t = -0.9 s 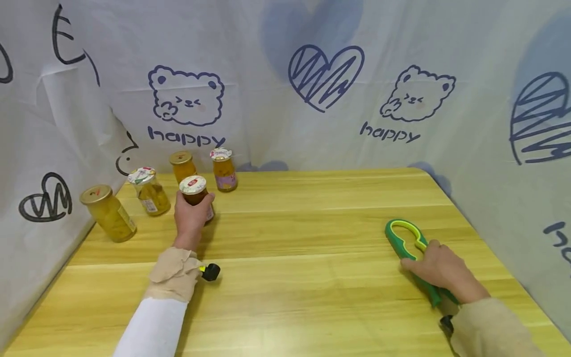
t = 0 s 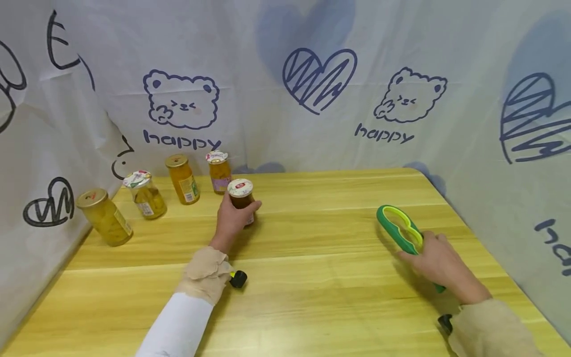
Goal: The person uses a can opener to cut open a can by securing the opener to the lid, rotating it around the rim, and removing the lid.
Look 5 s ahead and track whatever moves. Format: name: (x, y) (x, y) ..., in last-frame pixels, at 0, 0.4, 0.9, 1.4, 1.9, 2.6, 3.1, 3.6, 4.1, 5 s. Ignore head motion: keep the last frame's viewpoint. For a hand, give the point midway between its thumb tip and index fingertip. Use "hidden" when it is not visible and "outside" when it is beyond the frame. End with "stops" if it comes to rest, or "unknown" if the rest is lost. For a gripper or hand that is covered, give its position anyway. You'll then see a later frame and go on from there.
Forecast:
green and yellow jar opener: (404, 236) (406, 227) (402, 224) (405, 215) (404, 207) (389, 192) (387, 190) stops
dark amber jar with red label: (243, 204) (271, 203) (308, 202) (341, 203) (365, 205) (379, 207) stops
white lid with red logo: (240, 187) (270, 188) (309, 187) (343, 189) (368, 190) (386, 191) stops
left hand: (249, 192) (279, 194) (313, 194) (346, 197) (371, 200) (383, 199) (387, 202) (387, 200) (385, 201) (383, 205)
right hand: (402, 241) (403, 235) (399, 233) (402, 232) (404, 220) (394, 202) (395, 196) (398, 193) (397, 194) (397, 200)

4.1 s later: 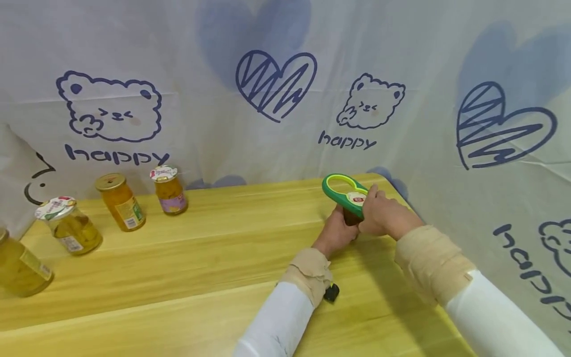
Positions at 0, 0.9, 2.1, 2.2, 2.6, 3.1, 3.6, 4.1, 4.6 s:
left hand: (352, 209) (350, 214) (355, 212) (355, 211) (355, 211) (357, 219) (358, 221) (358, 220) (358, 215)
right hand: (363, 203) (364, 209) (368, 216) (368, 216) (368, 215) (368, 218) (372, 215) (373, 209) (373, 207)

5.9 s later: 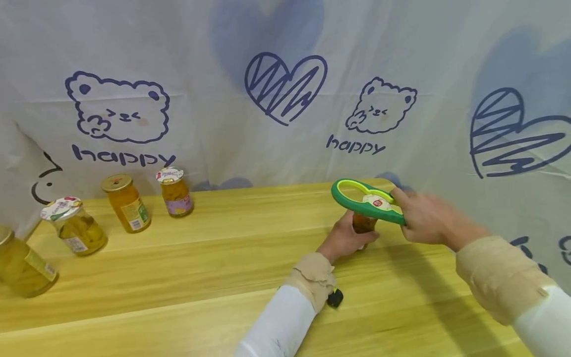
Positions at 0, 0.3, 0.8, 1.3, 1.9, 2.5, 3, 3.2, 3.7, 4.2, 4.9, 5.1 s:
green and yellow jar opener: (373, 204) (383, 203) (401, 213) (407, 231) (406, 237) (410, 239) (419, 239) (419, 239) (416, 239) (415, 241) (417, 240) (419, 240)
dark amber jar with red label: (363, 224) (366, 224) (368, 224) (372, 223) (375, 222) (397, 230) stops
white lid with red logo: (377, 202) (384, 206) (398, 214) (409, 227) (409, 233) (415, 234) (419, 235) (419, 234) (419, 236) (419, 236) (422, 229) (421, 224)
left hand: (368, 218) (367, 221) (368, 220) (368, 221) (367, 221) (358, 201) (406, 227) (409, 228) (402, 237) (399, 241) (412, 233) (411, 227)
right hand: (391, 210) (389, 219) (382, 244) (381, 247) (380, 251) (384, 251) (396, 261) (398, 262) (391, 261) (392, 264) (397, 264) (397, 262)

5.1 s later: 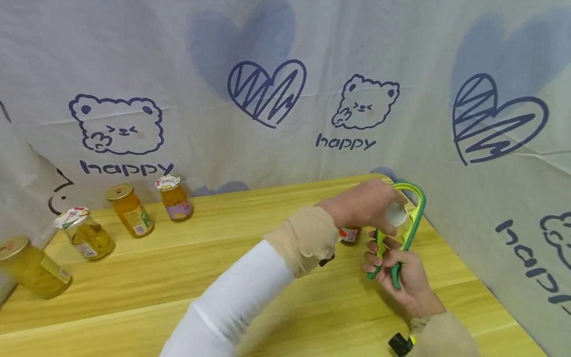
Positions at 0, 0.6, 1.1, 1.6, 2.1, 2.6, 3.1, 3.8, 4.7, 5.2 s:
green and yellow jar opener: (401, 231) (402, 226) (406, 223) (411, 221) (411, 221) (410, 221) (407, 221) (393, 224) (382, 226) (377, 229)
white lid with red logo: (397, 214) (364, 228) (359, 253) (371, 261) (371, 261) (371, 262) (365, 261) (357, 262) stops
left hand: (393, 218) (361, 229) (355, 253) (366, 261) (368, 262) (367, 259) (360, 258) (275, 219) (171, 198) (177, 192)
right hand: (380, 253) (375, 246) (377, 242) (381, 241) (381, 240) (380, 240) (377, 241) (365, 244) (356, 244) (353, 248)

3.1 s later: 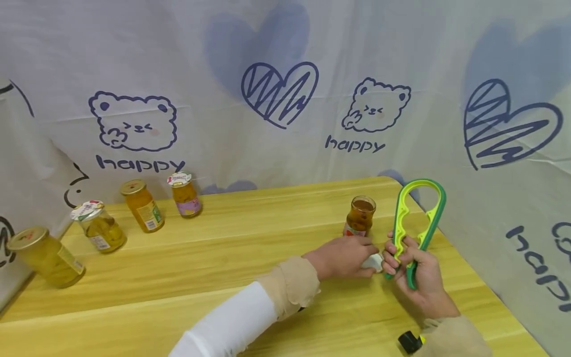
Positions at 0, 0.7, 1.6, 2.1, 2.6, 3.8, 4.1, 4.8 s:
green and yellow jar opener: (416, 224) (403, 226) (391, 228) (386, 230) (384, 233) (381, 231) (376, 227) (370, 208)
orange jar with purple label and patterned lid: (186, 196) (186, 196) (186, 196) (185, 194) (183, 193) (210, 202) (225, 203) (269, 213)
left hand: (368, 259) (284, 218) (182, 195) (187, 189) (187, 184) (215, 191) (229, 193) (274, 202)
right hand: (386, 243) (373, 245) (364, 245) (361, 249) (360, 252) (358, 249) (358, 247) (359, 229)

